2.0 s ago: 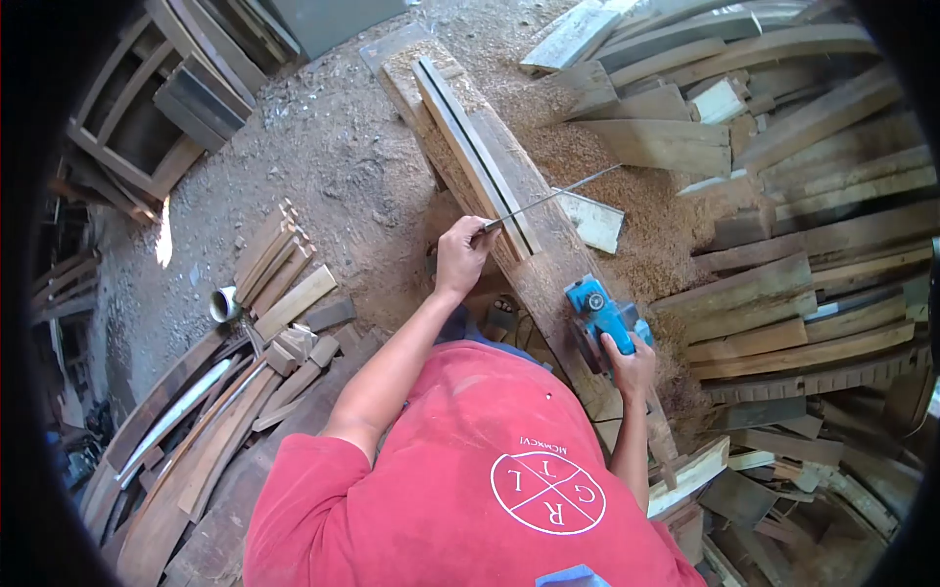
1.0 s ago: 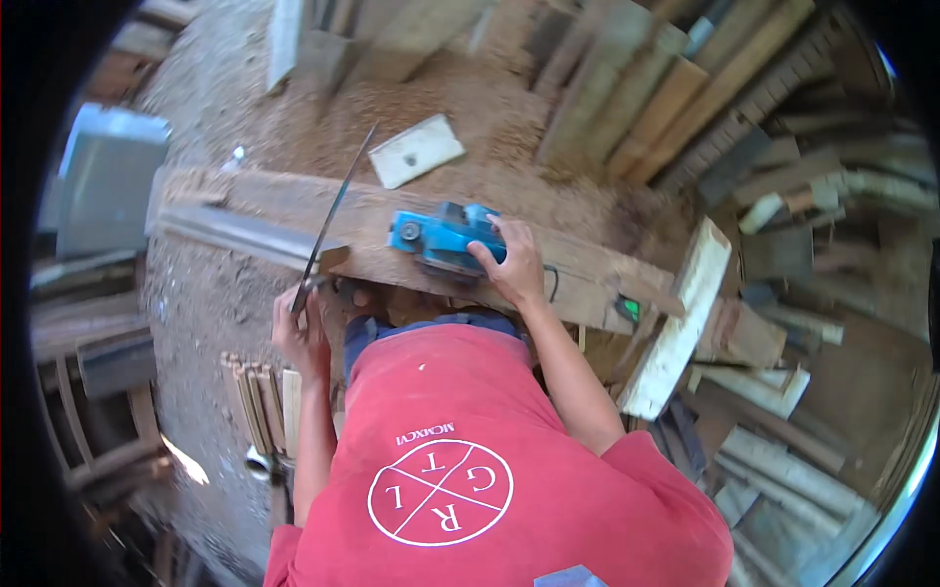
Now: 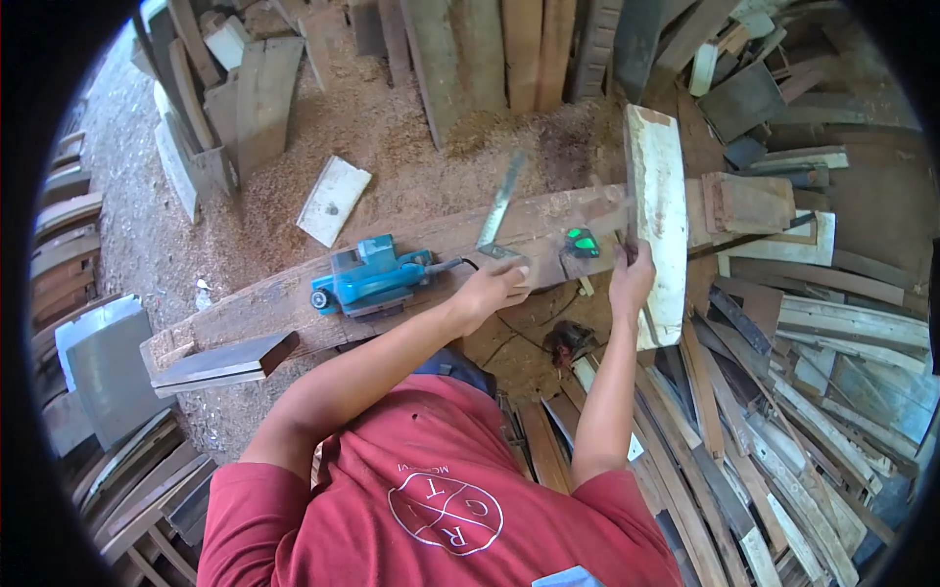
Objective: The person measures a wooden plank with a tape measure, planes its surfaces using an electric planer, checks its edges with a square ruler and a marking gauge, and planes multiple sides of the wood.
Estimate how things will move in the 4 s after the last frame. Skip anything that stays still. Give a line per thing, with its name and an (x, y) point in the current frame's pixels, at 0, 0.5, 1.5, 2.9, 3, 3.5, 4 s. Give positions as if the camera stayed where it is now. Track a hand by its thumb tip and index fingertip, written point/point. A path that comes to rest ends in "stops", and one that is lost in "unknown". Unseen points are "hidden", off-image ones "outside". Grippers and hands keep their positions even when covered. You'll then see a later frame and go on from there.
metal square ruler: (498, 217) (531, 216) (531, 216) hidden hidden hidden hidden
wooden marking gauge: (629, 227) (235, 331) (125, 391) (177, 400) (177, 399) (188, 400) (206, 394)
dark-faced wooden plank: (223, 364) (223, 364) (223, 364) (251, 357) (252, 359) (270, 350) (266, 353)
left hand: (520, 264)/(523, 260) (205, 336)/(230, 323) (130, 393)/(135, 387) (160, 386)/(174, 367) (159, 387)/(173, 366) (174, 383)/(188, 364) (178, 386)/(186, 359)
right hand: (617, 246)/(623, 243) (318, 311)/(298, 308) (137, 407)/(141, 374) (170, 386)/(200, 395) (169, 385)/(201, 392) (180, 382)/(213, 393) (199, 376)/(232, 385)

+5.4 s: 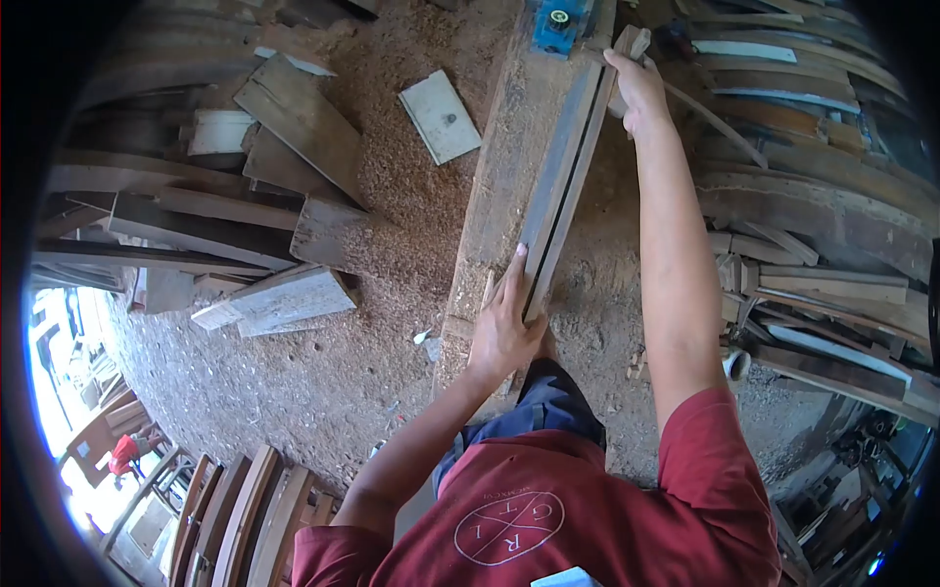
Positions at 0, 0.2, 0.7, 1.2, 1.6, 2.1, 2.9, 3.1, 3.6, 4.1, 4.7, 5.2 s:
wooden marking gauge: (629, 59) (610, 161) (542, 340) (567, 226) (562, 258) (562, 260) (606, 115) (614, 27) (654, 265) (641, 343) (630, 311) (610, 322)
dark-faced wooden plank: (562, 176) (545, 219) (544, 223) (541, 205) (546, 202) (548, 190) (560, 167) (556, 162) (538, 156) (589, 66) (542, 269) (528, 225)
left hand: (537, 315)/(515, 250) (497, 292)/(513, 262) (501, 297)/(516, 263) (505, 266)/(512, 237) (507, 267)/(519, 236) (510, 265)/(522, 236) (541, 308)/(517, 227) (537, 304)/(512, 225) (569, 188)/(511, 143) (609, 122)/(559, 72) (532, 410)/(481, 333) (516, 332)/(489, 288)
right hand: (601, 51)/(618, 53) (582, 159)/(608, 148) (510, 345)/(553, 317) (527, 242)/(571, 219) (524, 265)/(571, 241) (529, 265)/(571, 242) (568, 118)/(598, 109) (587, 27)/(610, 30) (644, 248)/(660, 241) (634, 338)/(642, 332) (622, 326)/(630, 301) (603, 327)/(615, 309)

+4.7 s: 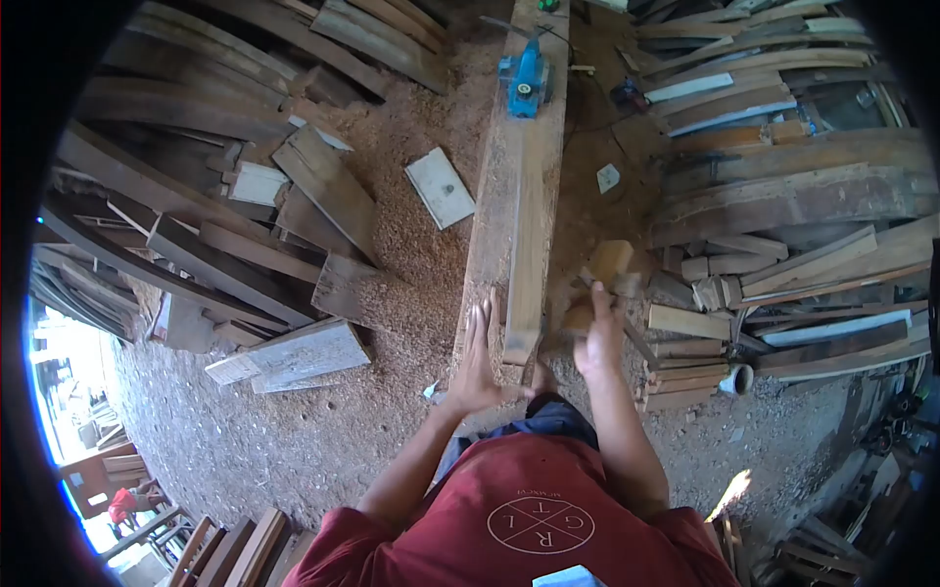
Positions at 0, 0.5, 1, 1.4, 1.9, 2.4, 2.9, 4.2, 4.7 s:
wooden marking gauge: (601, 279) (593, 306) (605, 326) (541, 307) (538, 300) (540, 286) (547, 231) (580, 130) (627, 329)
dark-faced wooden plank: (526, 242) (514, 223) (523, 221) (525, 220) (530, 226) (532, 226) (530, 211) (530, 209) (514, 226)
left hand: (537, 375)/(488, 302) (516, 318)/(491, 278) (522, 319)/(499, 277) (524, 336)/(495, 283) (526, 334)/(503, 287) (524, 333)/(506, 288) (527, 328)/(499, 265) (530, 309)/(492, 262) (439, 411)/(419, 400)
right hand: (595, 286)/(601, 276) (586, 307)/(596, 299) (599, 327)/(605, 320) (524, 321)/(552, 301) (513, 304)/(541, 285) (515, 289)/(541, 275) (521, 234)/(555, 223) (569, 126)/(568, 131) (638, 328)/(632, 332)

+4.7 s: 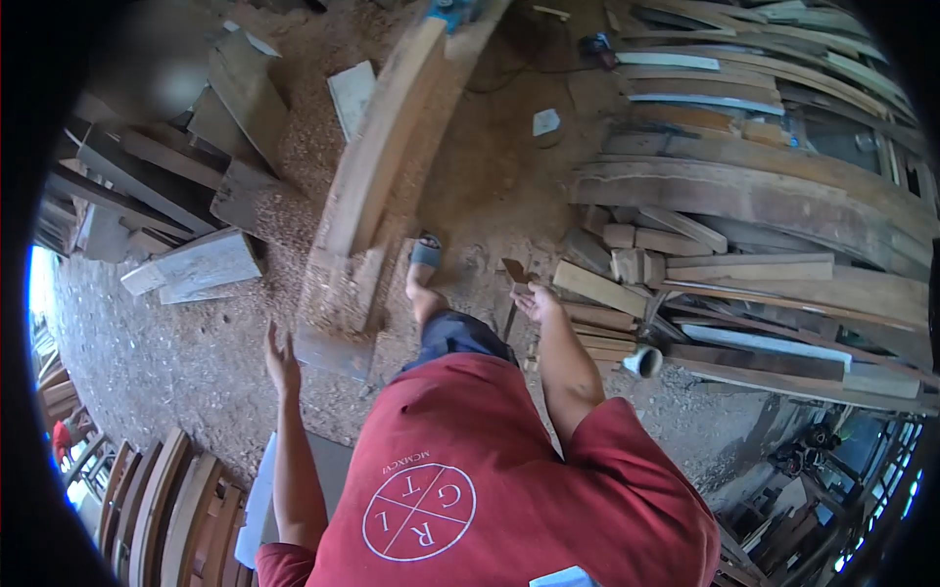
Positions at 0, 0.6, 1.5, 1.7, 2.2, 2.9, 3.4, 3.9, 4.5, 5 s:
blue electric planer: (451, 12) (451, 12) (451, 12) (451, 12) (457, 3) outside outside (470, 38) (472, 44) (445, 83)
wooden marking gauge: (517, 279) (575, 337) hidden hidden hidden hidden hidden hidden hidden hidden
dark-faced wooden plank: (385, 139) (385, 139) (399, 109) (400, 108) (392, 114) (422, 82) (420, 87) (425, 84) (406, 111) (420, 104)
left hand: (288, 332)/(272, 318) (309, 330)/(290, 323) (387, 172)/(358, 175) (387, 172)/(353, 158) (389, 149)/(374, 131) (480, 99)/(436, 90) (480, 41)/(445, 52) (562, 105)/(555, 130) (385, 187)/(369, 204) (480, 168)/(464, 183)
right hand: (529, 279)/(523, 283) (579, 319)/(575, 318) (618, 96)/(612, 97) (566, 59)/(561, 59) outside outside outside (497, 4)/(471, 7) (492, 13)/(463, 24) (464, 56)/(433, 70)

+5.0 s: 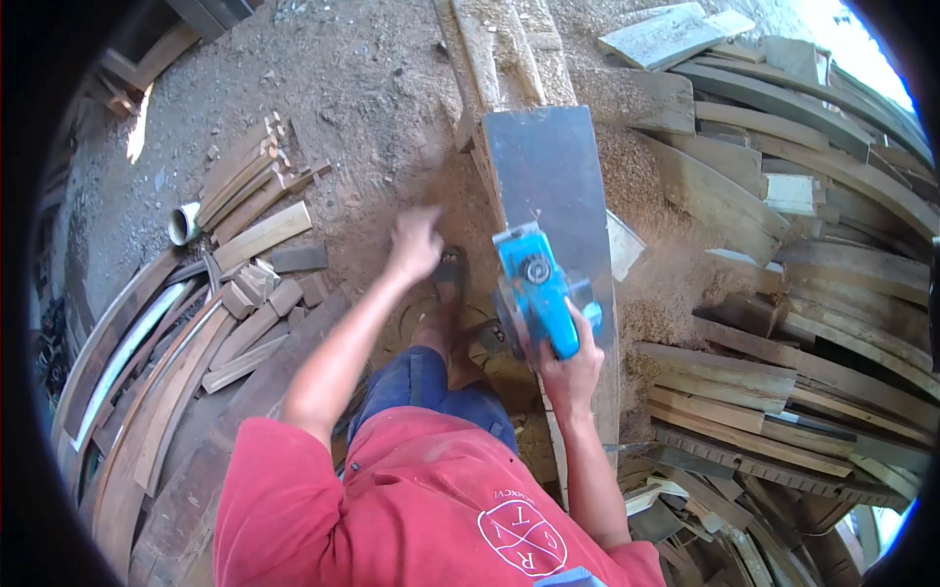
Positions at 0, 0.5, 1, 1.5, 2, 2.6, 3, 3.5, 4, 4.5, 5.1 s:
blue electric planer: (540, 298) (523, 151) (559, 258) (567, 299) (549, 108) (596, 364) (584, 212) (599, 210) (615, 317) (584, 99) (618, 365)
black power cord: hidden (576, 337) (483, 356) (518, 387) (512, 276) (544, 423) (544, 361) (534, 330) (570, 404) (550, 278) (572, 429)
left hand: (438, 235)/(443, 209) (529, 387)/(526, 373) (430, 344)/(429, 346) (449, 367)/(455, 356) (442, 337)/(434, 337) (492, 393)/(498, 382) (474, 369)/(485, 356) (462, 344)/(463, 328) (508, 382)/(519, 370) (489, 355)/(489, 340) (504, 401)/(510, 388)
right hand: (547, 337)/(568, 298) (521, 147)/(537, 129) (572, 287)/(578, 266) (580, 333)/(597, 302) (562, 97)/(579, 91) (605, 399)/(622, 373) (606, 225)/(614, 209) (620, 223)/(628, 209) (632, 349)/(646, 322) (610, 94)/(619, 89) (630, 394)/(643, 369)

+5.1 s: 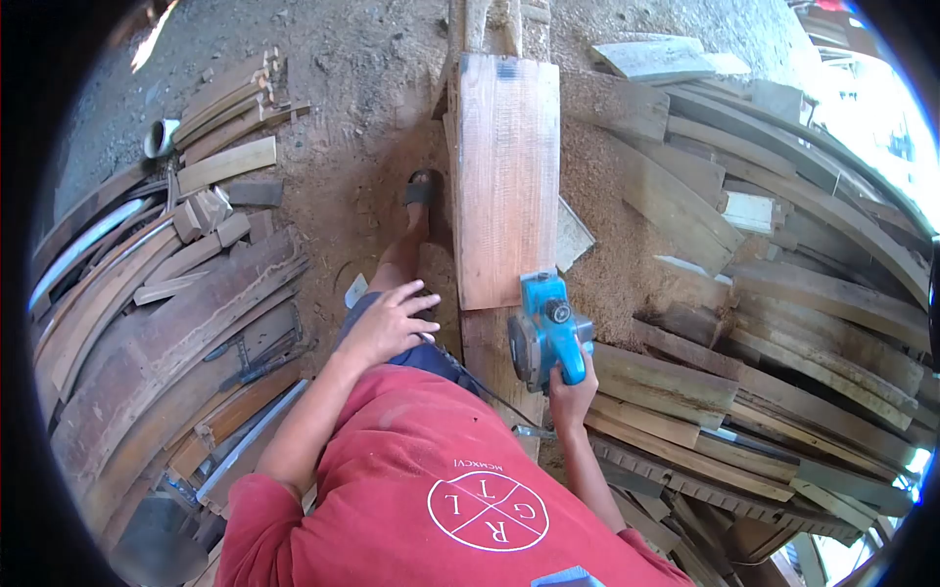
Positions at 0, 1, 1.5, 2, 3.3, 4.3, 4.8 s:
blue electric planer: (549, 332) (561, 194) (557, 104) (556, 130) (534, 89) (519, 293) (514, 182)
black power cord: (492, 393) (507, 317) (504, 262) (482, 262) (490, 251) (473, 373) (480, 312)
left hand: (422, 338)/(431, 326) (420, 312)/(426, 302) (418, 296)/(416, 292) (401, 278)/(399, 266) (398, 302)/(394, 296) (395, 332)/(410, 320) (386, 315)/(398, 299)
right hand: (559, 356)/(576, 330) (582, 211)/(591, 195) (579, 98)/(589, 94) (573, 133)/(582, 128) (556, 80)/(569, 77) (531, 322)/(550, 290) (535, 191)/(550, 169)

